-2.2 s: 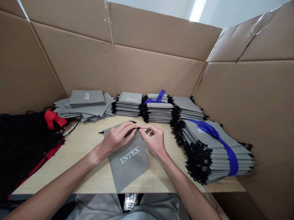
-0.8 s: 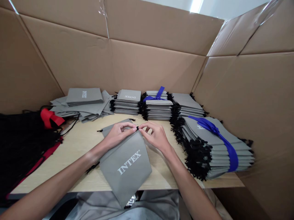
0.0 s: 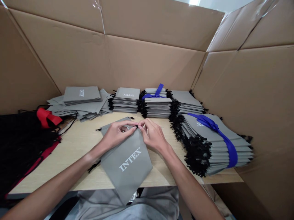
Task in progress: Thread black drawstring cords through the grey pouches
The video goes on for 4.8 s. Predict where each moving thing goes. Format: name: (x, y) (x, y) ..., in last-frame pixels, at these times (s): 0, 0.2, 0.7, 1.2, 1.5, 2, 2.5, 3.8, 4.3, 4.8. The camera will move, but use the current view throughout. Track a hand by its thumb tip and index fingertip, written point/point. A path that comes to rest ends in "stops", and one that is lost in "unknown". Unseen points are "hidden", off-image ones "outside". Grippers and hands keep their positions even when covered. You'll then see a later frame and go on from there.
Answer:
grey INTEX pouch with drawstring: (127, 163) (126, 163) (126, 163) (125, 163) (122, 166) (116, 166) (119, 167) (113, 140) (118, 138) (122, 126)
thin metal threading needle: hidden hidden hidden hidden (140, 125) (140, 124) hidden (141, 124) (145, 123) (155, 122)
left hand: (137, 127)/(138, 125) (136, 127)/(137, 125) (136, 127)/(136, 126) (137, 129)/(138, 125) (138, 130)/(137, 126) (137, 130)/(135, 127) (137, 129)/(134, 135) (120, 119)/(119, 123) (124, 120)/(122, 122) (131, 115)/(128, 116)
right hand: (140, 127)/(138, 128) (140, 127)/(138, 128) (140, 128)/(138, 128) (140, 128)/(138, 131) (141, 129)/(139, 130) (142, 127)/(140, 127) (139, 126)/(139, 132) (144, 125)/(142, 125) (150, 124)/(146, 124) (160, 124)/(156, 125)

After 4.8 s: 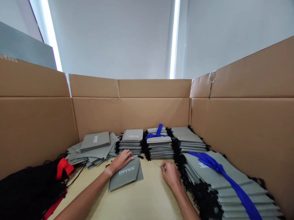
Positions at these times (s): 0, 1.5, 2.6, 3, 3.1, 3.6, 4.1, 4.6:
grey INTEX pouch with drawstring: (125, 173) (122, 168) stops
plain grey pouch: hidden (123, 191) (128, 215) stops
black drawstring cord: hidden hidden hidden (88, 182) (90, 184) (90, 188) (90, 188) (85, 190)
thin metal threading needle: (159, 165) (159, 166) (167, 172) (165, 174) (164, 175) (162, 179) (163, 181) (155, 177)
left hand: (135, 158)/(132, 159) (114, 181)/(112, 180) (92, 163)/(93, 162) (137, 162)/(135, 164) (140, 163)/(138, 165) (142, 169)/(139, 170) (141, 169)/(141, 169) (131, 160)/(132, 159)
right hand: (165, 167)/(161, 169) (163, 167)/(161, 168) (152, 162)/(151, 162) (151, 165)/(148, 166) (149, 165)/(148, 167) (143, 168)/(143, 169) (142, 171)/(141, 173) (136, 168)/(134, 168)

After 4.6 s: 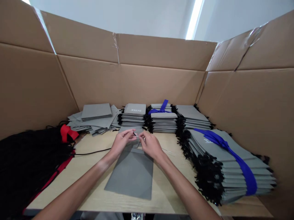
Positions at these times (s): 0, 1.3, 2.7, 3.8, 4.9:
plain grey pouch: (132, 173) (132, 173) (132, 173) (123, 171) (122, 166)
black drawstring cord: (92, 153) (92, 153) (143, 145) (163, 191) (166, 198)
thin metal threading needle: (158, 147) hidden hidden (170, 145) (173, 143)
left hand: (136, 131)/(136, 130) (138, 134)/(130, 133) (71, 131)/(66, 145) (138, 148)/(140, 149) (138, 145)/(138, 144)
right hand: (140, 138)/(138, 138) (135, 137)/(137, 131) (166, 107)/(166, 107) (147, 141)/(145, 143) (155, 141)/(151, 141)

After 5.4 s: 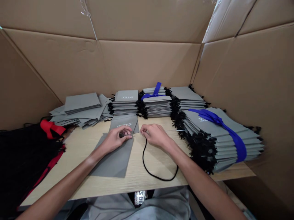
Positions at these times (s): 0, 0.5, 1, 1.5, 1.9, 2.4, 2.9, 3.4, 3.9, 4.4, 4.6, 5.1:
plain grey pouch: (113, 156) (113, 162) (112, 165) (113, 161) (114, 163) (116, 161) (117, 161) (121, 158) (122, 156) (122, 149) (124, 151) (117, 155)
black drawstring cord: (162, 180) (161, 179) (161, 180) (160, 180) (161, 183) (160, 184) (159, 184) (158, 178) (159, 177) (157, 171) (155, 165) (155, 163)
thin metal threading needle: (161, 131) (162, 132) (163, 132) (163, 132) (160, 133) (160, 134) (159, 133) (158, 132) (155, 131) (141, 130) (138, 131) (137, 131)
left hand: (132, 135)/(132, 132) (123, 140)/(132, 139) (134, 143)/(133, 137) (134, 141)/(131, 138) (131, 137)/(130, 139) (132, 137)/(129, 139) (134, 137)/(132, 140) (133, 135)/(133, 136) (133, 135)/(133, 136) (134, 132)/(134, 131) (135, 134)/(135, 133) (129, 132)/(129, 136)
right hand: (144, 133)/(140, 133) (144, 134)/(141, 134) (144, 134)/(141, 134) (144, 135)/(140, 135) (140, 137)/(137, 138) (137, 139)/(135, 139) (141, 138)/(135, 137) (139, 134)/(137, 136) (141, 133)/(137, 136) (141, 130)/(144, 130) (140, 131)/(140, 134) (141, 130)/(146, 132)

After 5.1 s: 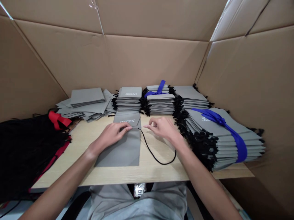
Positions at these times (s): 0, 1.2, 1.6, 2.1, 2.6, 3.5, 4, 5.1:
plain grey pouch: (120, 148) (124, 153) (136, 141) (135, 140) (126, 137) (136, 137) (140, 136) (144, 137)
black drawstring cord: (156, 159) (169, 152) (168, 150) (167, 149) (177, 149) (165, 148) (163, 146) (167, 148)
black drawstring cord: hidden hidden hidden hidden hidden (42, 134) hidden (82, 147)
left hand: (132, 128)/(132, 131) (135, 128)/(135, 129) (123, 120)/(125, 121) (121, 116)/(119, 118) (118, 116)/(117, 116) (47, 136)/(47, 133) unknown
right hand: (143, 127)/(148, 129) (135, 128)/(137, 133) (148, 123)/(150, 126) (147, 124)/(148, 128) (141, 123)/(141, 126) (147, 122)/(147, 125) (152, 123)/(150, 125) (147, 120)/(147, 121)

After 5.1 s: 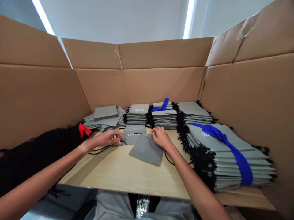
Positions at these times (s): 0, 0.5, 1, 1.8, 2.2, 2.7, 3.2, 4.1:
plain grey pouch: (148, 149) (149, 150) (149, 158) (146, 156) (147, 153) (148, 153) (146, 156) (147, 157)
black drawstring cord: (170, 162) (170, 161) (170, 168) (170, 168) (169, 165) (170, 166) (170, 167) (188, 165)
black drawstring cord: (97, 152) (113, 146) (104, 147) stops
left hand: (122, 142)/(122, 139) (129, 131)/(128, 131) (138, 131)/(137, 132) (137, 132)/(138, 133) (138, 132)/(139, 133) (138, 132)/(138, 133) (138, 131)/(137, 133) (138, 135)/(141, 136)
right hand: (152, 133)/(151, 134) (148, 135)/(149, 135) (147, 136)/(146, 137) (147, 135)/(146, 135) (148, 134)/(146, 135) (148, 134)/(146, 135) (146, 136)/(144, 137) (145, 138)/(143, 137)

